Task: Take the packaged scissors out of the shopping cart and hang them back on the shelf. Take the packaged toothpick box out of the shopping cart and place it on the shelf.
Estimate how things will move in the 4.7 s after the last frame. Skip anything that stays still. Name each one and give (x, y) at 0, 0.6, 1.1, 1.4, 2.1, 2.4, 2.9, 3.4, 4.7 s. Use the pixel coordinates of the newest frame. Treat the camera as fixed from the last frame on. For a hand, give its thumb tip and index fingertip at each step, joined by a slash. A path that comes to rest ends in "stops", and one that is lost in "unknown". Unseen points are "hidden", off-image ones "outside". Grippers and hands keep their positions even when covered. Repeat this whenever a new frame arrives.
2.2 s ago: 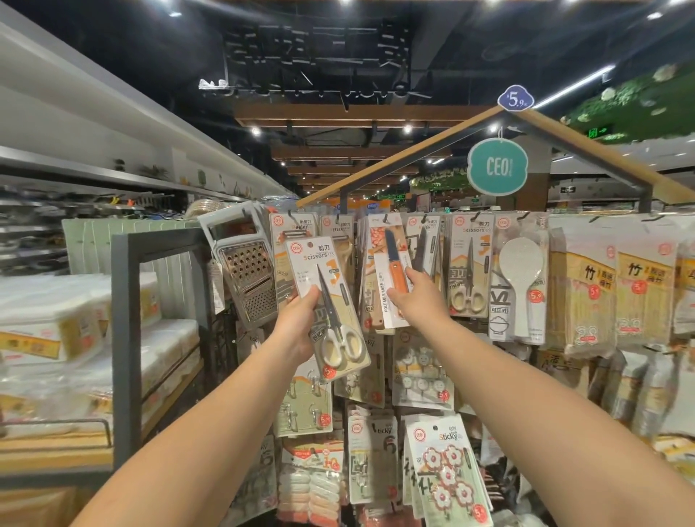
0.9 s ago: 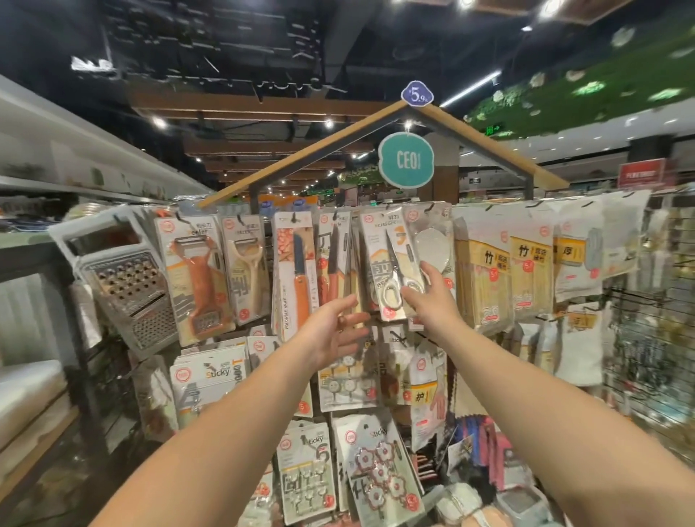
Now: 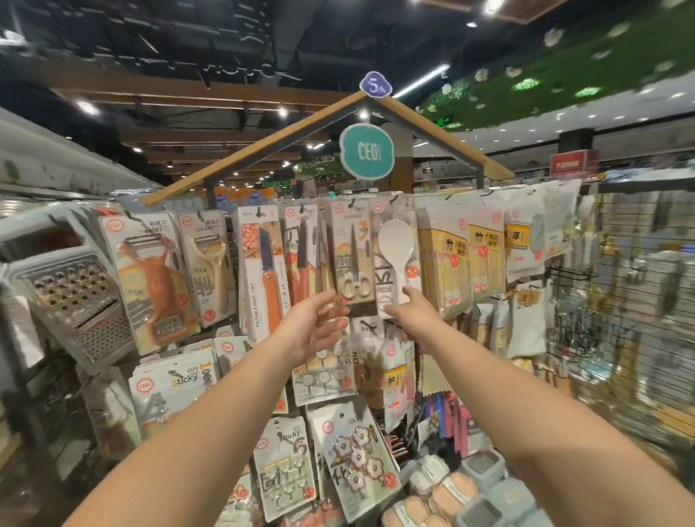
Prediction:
left hand: (336, 294)/(343, 299) outside outside outside outside outside outside outside outside
right hand: (387, 305)/(404, 286) outside unknown

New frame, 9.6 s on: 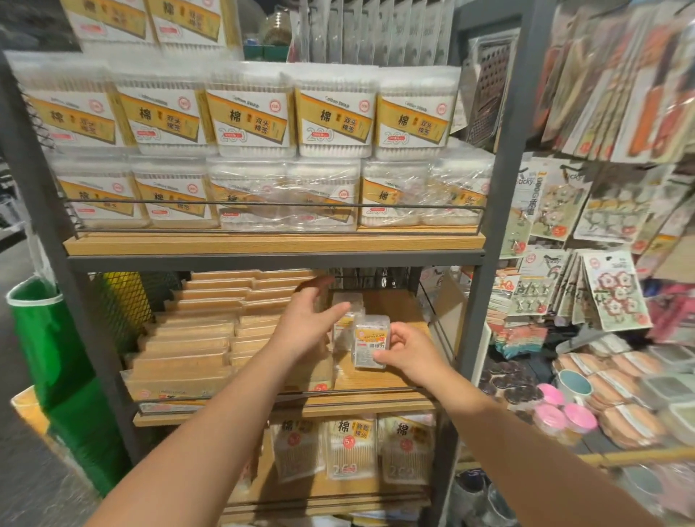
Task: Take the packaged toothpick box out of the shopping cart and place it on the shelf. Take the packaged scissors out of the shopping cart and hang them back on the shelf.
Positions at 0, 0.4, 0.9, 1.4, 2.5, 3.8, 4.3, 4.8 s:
clear toothpick box: (370, 341) (353, 341) (338, 326) hidden hidden hidden hidden hidden
left hand: (347, 301)/(330, 289) (360, 313)/(341, 308) (345, 310)/(337, 285) (390, 330)/(386, 317) outside outside outside outside
right hand: (370, 357)/(372, 339) (354, 351)/(365, 326) (339, 330)/(337, 331) (389, 353)/(398, 329) outside outside outside outside

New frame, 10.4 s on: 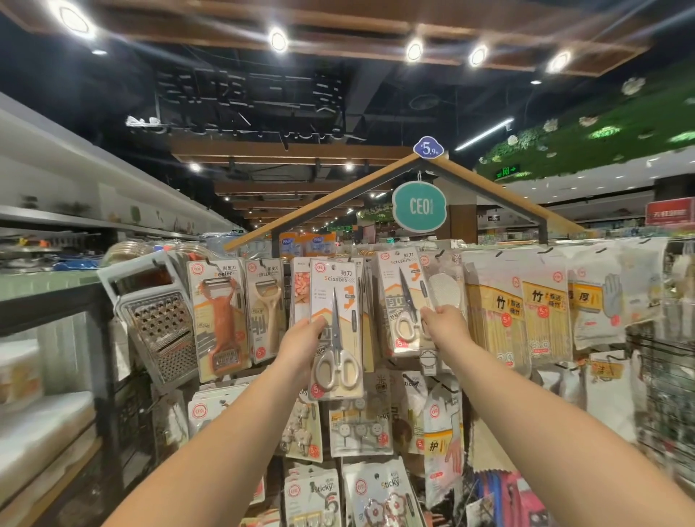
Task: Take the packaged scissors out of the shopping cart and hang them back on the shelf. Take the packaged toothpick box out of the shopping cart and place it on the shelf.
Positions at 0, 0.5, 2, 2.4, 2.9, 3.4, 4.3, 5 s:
packaged scissors: (337, 328) (340, 327) (403, 299) (405, 303) (394, 308) hidden hidden hidden
left hand: (322, 320)/(327, 321) (326, 315)/(332, 316) (343, 332)/(346, 331) (343, 338)/(347, 338) (416, 423)/(419, 428) outside unknown
right hand: (427, 309)/(425, 319) (423, 315)/(428, 322) (408, 323)/(415, 322) (414, 329)/(422, 335) (461, 432)/(471, 432) unknown

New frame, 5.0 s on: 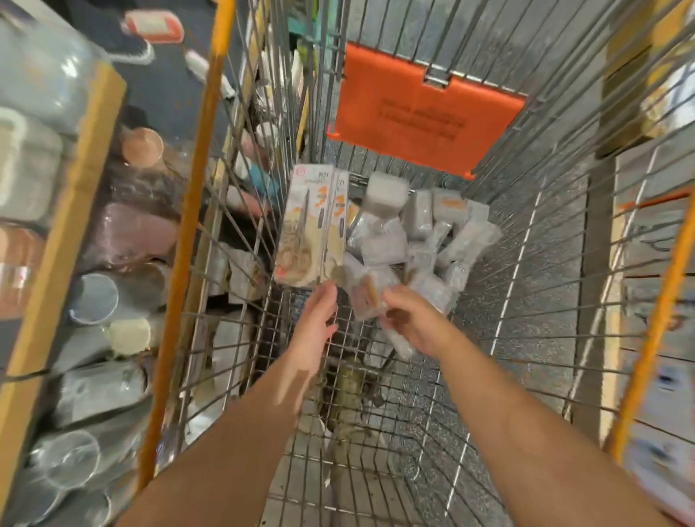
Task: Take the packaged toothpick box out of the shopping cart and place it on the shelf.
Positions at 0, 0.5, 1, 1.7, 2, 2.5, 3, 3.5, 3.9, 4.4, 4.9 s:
clear toothpick box: (371, 293) (346, 317) (338, 319) (331, 304) (351, 299) (357, 317) (316, 329) (314, 335) (304, 338) (322, 323) outside
clear toothpick box: hidden (409, 311) (409, 311) (386, 324) (374, 326) (370, 349) (335, 334) (332, 341) (323, 343) (339, 325) (52, 421)
clear toothpick box: (399, 340) (399, 340) (399, 340) (399, 340) (399, 340) (399, 340) (399, 340) (374, 334) (377, 340) (404, 317) hidden
clear toothpick box: (431, 290) (425, 284) (417, 268) (419, 263) (419, 263) (419, 263) (419, 263) (419, 263) (419, 263) (419, 263) hidden
left hand: (338, 279)/(333, 277) (342, 317)/(338, 311) (334, 324)/(329, 318) (328, 308)/(324, 298) (342, 298)/(344, 291) (375, 334)/(357, 309) (338, 335)/(329, 326) (341, 339)/(324, 329) (329, 342)/(316, 331) (342, 323)/(337, 317) unknown
right hand: (368, 294)/(365, 293) (426, 287)/(431, 291) (408, 278)/(426, 272) (389, 297)/(384, 311) (359, 283)/(368, 305) (369, 281)/(368, 304) (419, 312)/(415, 322) (363, 344)/(370, 347) (365, 353)/(384, 347) (392, 316)/(399, 312) unknown

